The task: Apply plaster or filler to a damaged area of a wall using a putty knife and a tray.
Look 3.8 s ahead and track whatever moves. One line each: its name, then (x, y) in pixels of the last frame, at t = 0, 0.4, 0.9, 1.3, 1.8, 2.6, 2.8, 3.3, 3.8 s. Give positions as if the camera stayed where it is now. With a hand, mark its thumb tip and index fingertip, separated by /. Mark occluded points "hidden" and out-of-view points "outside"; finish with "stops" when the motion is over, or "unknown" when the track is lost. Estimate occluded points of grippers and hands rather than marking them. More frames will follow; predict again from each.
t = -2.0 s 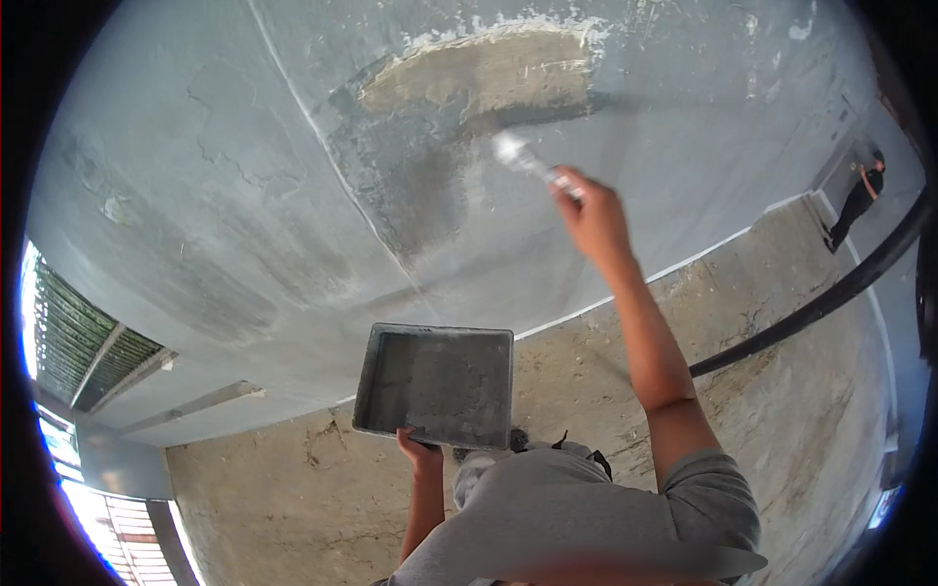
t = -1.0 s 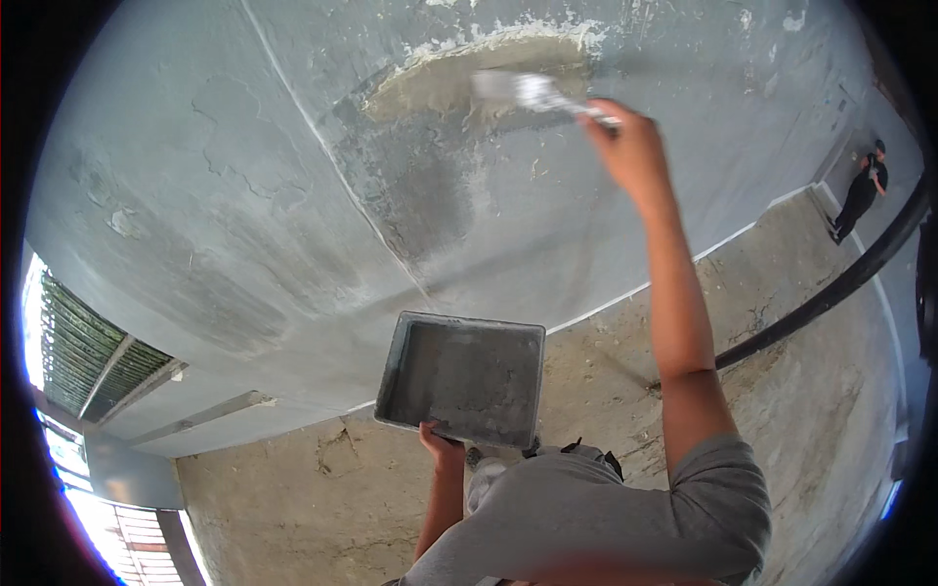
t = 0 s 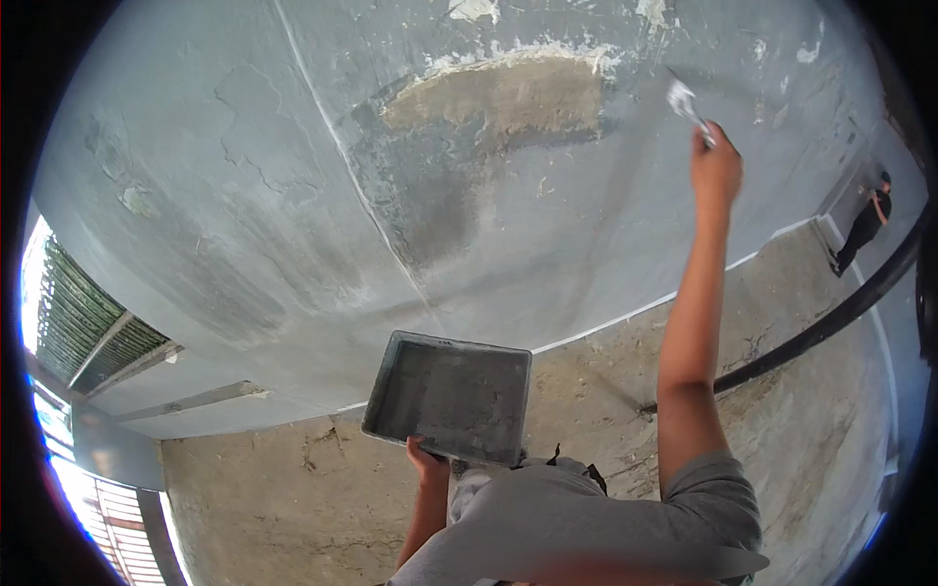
flat paintbrush with whitish ferrule: (684, 104) (466, 119) (588, 92) (646, 90) (511, 304) (482, 388) (464, 385) (491, 354) (457, 408)
left hand: (415, 435)/(425, 425) (415, 427)/(424, 418) (416, 423)/(427, 411) (419, 423)/(430, 410) (415, 424)/(427, 414) (429, 431)/(439, 425) (431, 431)/(441, 426) stops
right hand: (695, 131)/(702, 127) (533, 145)/(536, 127) (615, 125)/(622, 115) (664, 120)/(671, 115) (555, 325)/(557, 310) (519, 391)/(515, 375) (502, 382)/(510, 395) (526, 367)/(528, 361) (487, 409)/(490, 401)

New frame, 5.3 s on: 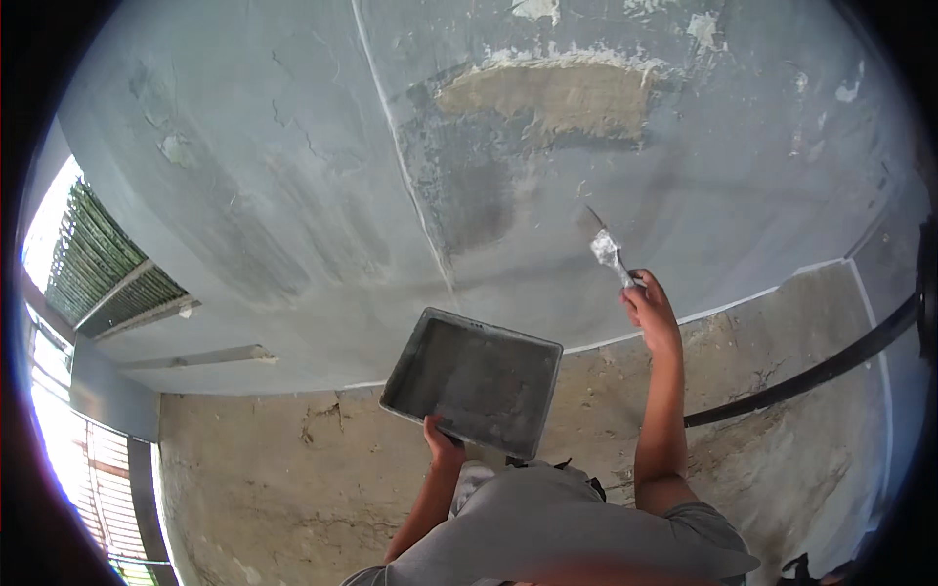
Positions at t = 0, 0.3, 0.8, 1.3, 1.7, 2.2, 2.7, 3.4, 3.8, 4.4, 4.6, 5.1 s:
grey rectangular plaster tray: (473, 381) (474, 385) (464, 387) (447, 386) (439, 372) (441, 373) (442, 372) (442, 366) (449, 365) stops
flat paintbrush with whitish ferrule: (608, 251) (665, 171) (605, 99) (650, 105) (487, 97) (658, 98) (625, 80) (462, 118) (697, 114) (619, 97) (643, 98) (534, 88)
left hand: (433, 415)/(445, 406) (432, 418)/(446, 409) (426, 423)/(438, 413) (404, 416)/(419, 408) (392, 401)/(405, 395) (394, 398)/(409, 392) (397, 398)/(409, 392) (398, 391)/(409, 384) (405, 389)/(414, 382) (404, 384)/(415, 380) (403, 383)/(414, 380) (403, 389)/(415, 390)
right hand: (629, 292)/(627, 279) (659, 214)/(670, 198) (618, 156)/(625, 134) (636, 133)/(631, 128) (524, 132)/(524, 128) (672, 125)/(675, 123) (652, 119)/(652, 114) (509, 151)/(508, 130) (689, 140)/(694, 131) (624, 133)/(629, 123) (637, 140)/(644, 131) (558, 139)/(564, 122)

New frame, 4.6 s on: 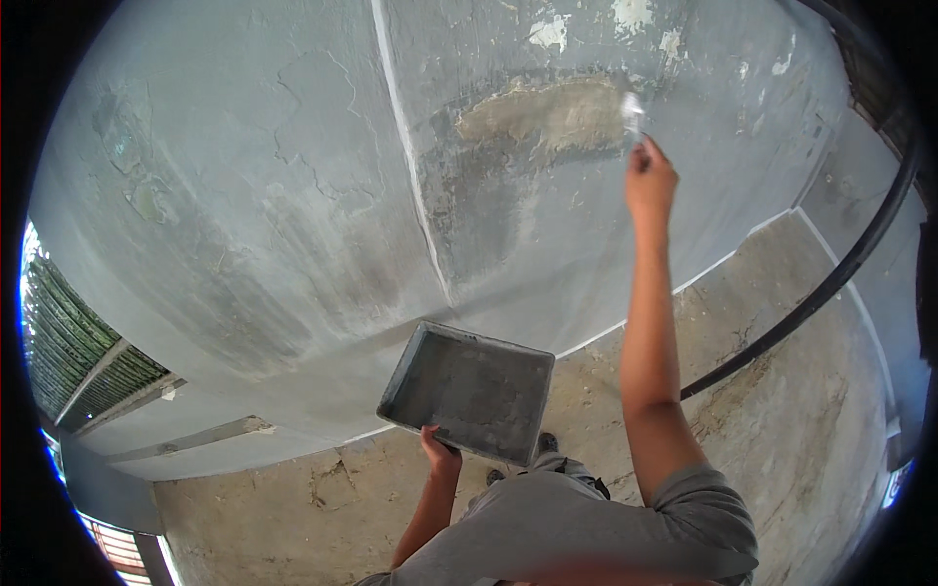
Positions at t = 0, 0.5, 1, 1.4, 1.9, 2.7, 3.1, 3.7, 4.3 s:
flat paintbrush with whitish ferrule: (633, 113) (546, 112) (443, 197) (551, 115) (649, 114) (694, 117) (608, 97) (576, 133) (587, 131)
right hand: (633, 151)/(635, 142) (575, 159)/(575, 142) (506, 213)/(496, 191) (574, 169)/(571, 149) (655, 144)/(659, 133) (694, 136)/(696, 128) (651, 127)/(643, 114) (631, 148)/(618, 132) (635, 155)/(627, 141)

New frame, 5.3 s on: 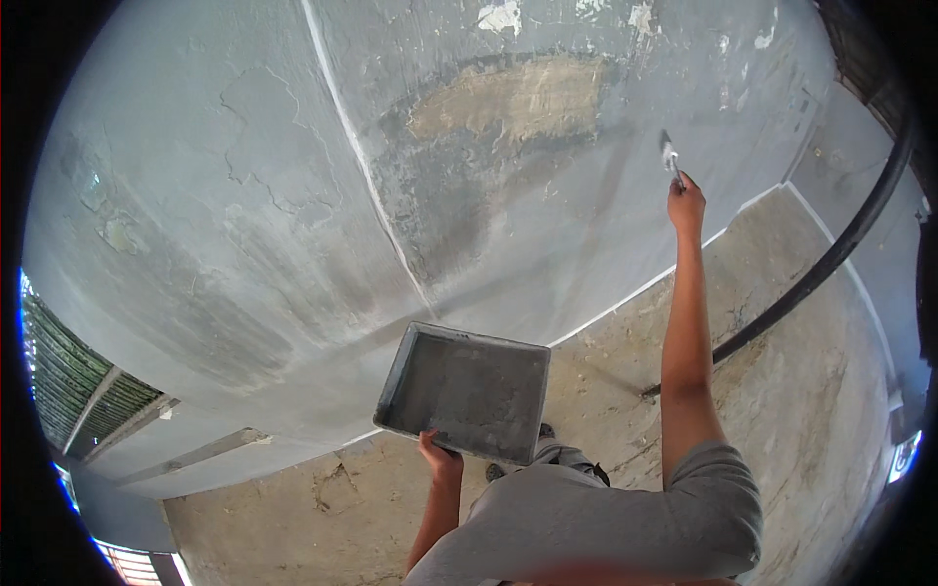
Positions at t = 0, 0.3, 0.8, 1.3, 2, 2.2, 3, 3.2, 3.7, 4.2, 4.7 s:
grey rectangular plaster tray: (465, 391) (462, 389) (464, 394) (466, 396) (456, 404) (451, 404) (443, 407) (444, 410) (446, 408) stops
flat paintbrush with whitish ferrule: (670, 158) (493, 218) (580, 147) (655, 136) (499, 251) (442, 334) (441, 381) (434, 411) (420, 402) (453, 406) (431, 393)
left hand: (429, 429)/(436, 420) (431, 426)/(435, 418) (430, 432)/(439, 424) (435, 436)/(441, 426) (420, 443)/(431, 437) (423, 441)/(429, 431) (421, 449)/(429, 440) (426, 453)/(433, 442) stops
right hand: (665, 175)/(669, 164) (560, 222)/(544, 201) (616, 178)/(612, 162) (668, 160)/(670, 149) (550, 262)/(538, 244) (495, 352)/(486, 330) (474, 404)/(478, 388) (463, 418)/(462, 401) (448, 408)/(450, 396) (479, 396)/(490, 410) (465, 397)/(462, 382)

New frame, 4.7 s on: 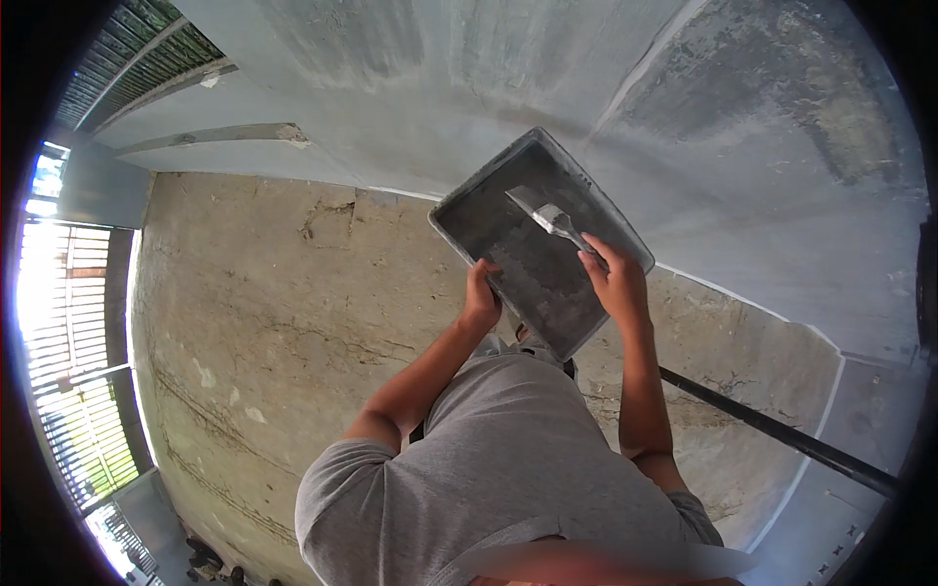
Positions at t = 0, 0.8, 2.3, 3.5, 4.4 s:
grey rectangular plaster tray: (542, 242) (541, 234) (520, 230) stops
flat paintbrush with whitish ferrule: (554, 221) (574, 210) (799, 165) (646, 226) (699, 215)
left hand: (490, 265)/(503, 261) (486, 260)/(501, 255) (467, 257)/(476, 241) (465, 253)/(475, 244) (459, 257)/(469, 242)
right hand: (586, 255)/(591, 239) (612, 236)/(596, 249) (784, 207)/(796, 193) (649, 242)/(656, 234) (702, 237)/(707, 230)

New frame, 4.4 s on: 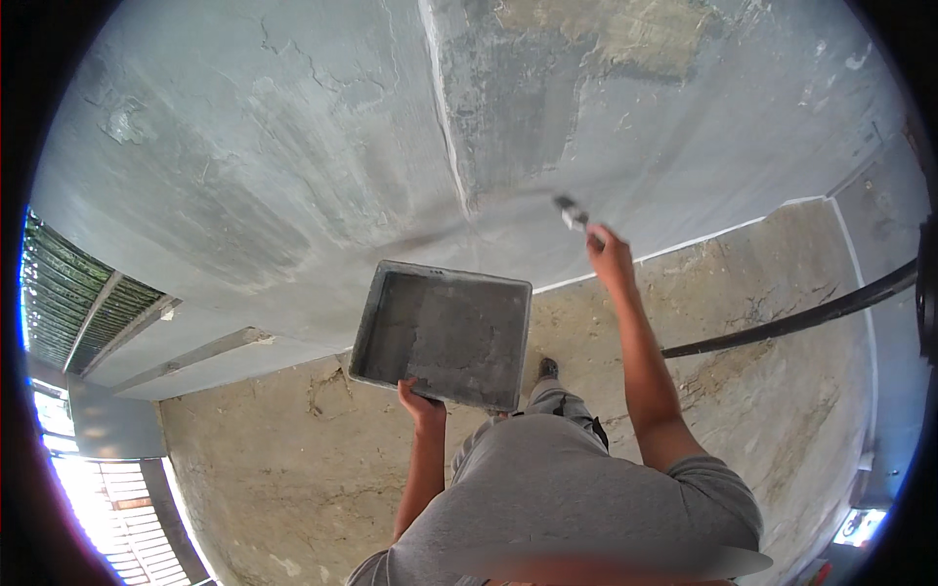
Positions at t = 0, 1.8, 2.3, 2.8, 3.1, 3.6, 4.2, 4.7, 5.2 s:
grey rectangular plaster tray: (443, 334) (434, 334) (429, 340) (428, 342) (425, 341) (433, 338) (438, 334) (437, 336) (453, 334)
flat paintbrush with whitish ferrule: (576, 218) (520, 156) (498, 173) (518, 256) (528, 173) (526, 240) (537, 251) (540, 187) (597, 337)
right hand: (591, 233)/(592, 224) (539, 197)/(542, 181) (523, 208)/(521, 197) (527, 268)/(528, 262) (538, 215)/(540, 201) (539, 262)/(542, 257) (547, 258)/(551, 254) (552, 226)/(557, 216) (599, 342)/(601, 349)

